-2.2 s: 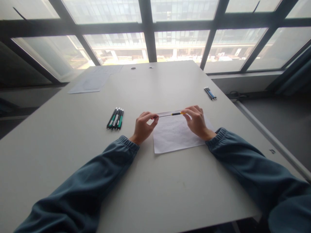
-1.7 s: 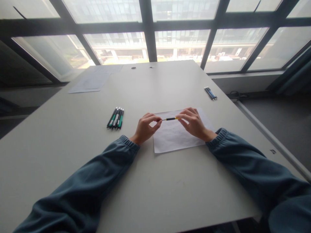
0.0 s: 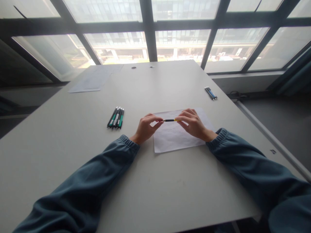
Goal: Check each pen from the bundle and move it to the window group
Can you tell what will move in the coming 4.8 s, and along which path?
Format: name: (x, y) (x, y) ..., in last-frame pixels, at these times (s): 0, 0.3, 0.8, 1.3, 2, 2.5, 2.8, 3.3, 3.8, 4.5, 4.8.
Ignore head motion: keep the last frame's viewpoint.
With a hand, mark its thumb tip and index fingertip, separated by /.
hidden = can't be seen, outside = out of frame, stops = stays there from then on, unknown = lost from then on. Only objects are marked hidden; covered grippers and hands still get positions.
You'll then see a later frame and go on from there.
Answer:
left hand: (164, 122)/(163, 121) (164, 122)/(164, 121) (164, 123)/(164, 122) (164, 123)/(164, 122) (165, 125)/(165, 124) (165, 125)/(165, 124) (164, 125)/(166, 121) (162, 121)/(160, 128) (165, 124)/(164, 125) (164, 123)/(164, 122) (163, 122)/(162, 130)

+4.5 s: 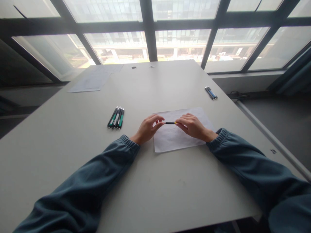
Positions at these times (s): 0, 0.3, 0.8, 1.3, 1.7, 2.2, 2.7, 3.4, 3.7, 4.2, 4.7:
yellow pen with black grip: (176, 123) (176, 124) (176, 123) (176, 123) (176, 124) (176, 123) (176, 124) (176, 125) (175, 125) (175, 126) (168, 116)
left hand: (165, 123)/(165, 122) (163, 122)/(162, 130) (166, 124)/(163, 128) (167, 127)/(166, 122) (165, 123)/(162, 129) (166, 125)/(164, 125) (165, 123)/(164, 126) (167, 126)/(166, 125) (166, 124)/(164, 129) (167, 127)/(164, 129) (157, 113)/(156, 114)
right hand: (176, 125)/(176, 126) (176, 125)/(176, 126) (176, 125)/(177, 126) (176, 125)/(176, 126) (176, 125)/(176, 126) (176, 125)/(177, 126) (176, 125)/(176, 126) (176, 126)/(176, 127) (176, 126)/(177, 127) (175, 128)/(176, 129) (179, 119)/(179, 117)

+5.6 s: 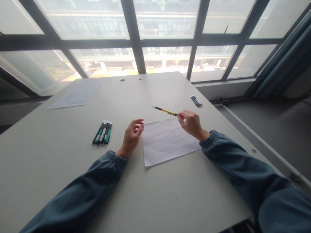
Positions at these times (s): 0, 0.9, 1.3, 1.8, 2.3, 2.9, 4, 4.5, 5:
yellow pen with black grip: (166, 111) (194, 106) (195, 103) stops
left hand: (144, 125)/(143, 121) (141, 123)/(146, 126) (142, 123)/(146, 127) (143, 123)/(146, 127) (143, 123)/(147, 128) (143, 124)/(147, 128) (143, 124)/(147, 129) (152, 133)/(154, 130) (155, 139)/(157, 133)
right hand: (179, 116)/(178, 119) (199, 111)/(198, 112) (198, 109)/(198, 110) (198, 108)/(199, 109) (198, 108)/(199, 108) (198, 108)/(199, 108) (198, 107)/(199, 108) (178, 114)/(178, 117) (168, 130)/(164, 130)

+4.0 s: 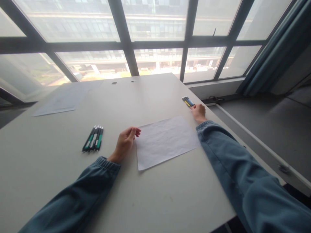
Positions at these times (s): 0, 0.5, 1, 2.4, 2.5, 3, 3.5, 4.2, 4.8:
white pen with black grip: (94, 139) (94, 139) (94, 139) (94, 139) (94, 139) (96, 143) (95, 134) (149, 143) (151, 128)
left hand: (136, 128)/(140, 132) (145, 136)/(147, 132) (149, 142)/(150, 135) (101, 125)/(103, 124) (95, 127)/(96, 127) (102, 132)/(97, 133) (99, 125)/(98, 128) (146, 132)/(146, 130) (141, 131)/(139, 129)
right hand: (191, 107)/(192, 109) (171, 116)/(171, 119) (161, 132)/(158, 132) (162, 133)/(159, 135) (161, 134)/(159, 135) (161, 133)/(159, 135) (162, 133)/(159, 135) (162, 133)/(159, 134) (160, 126)/(161, 127)

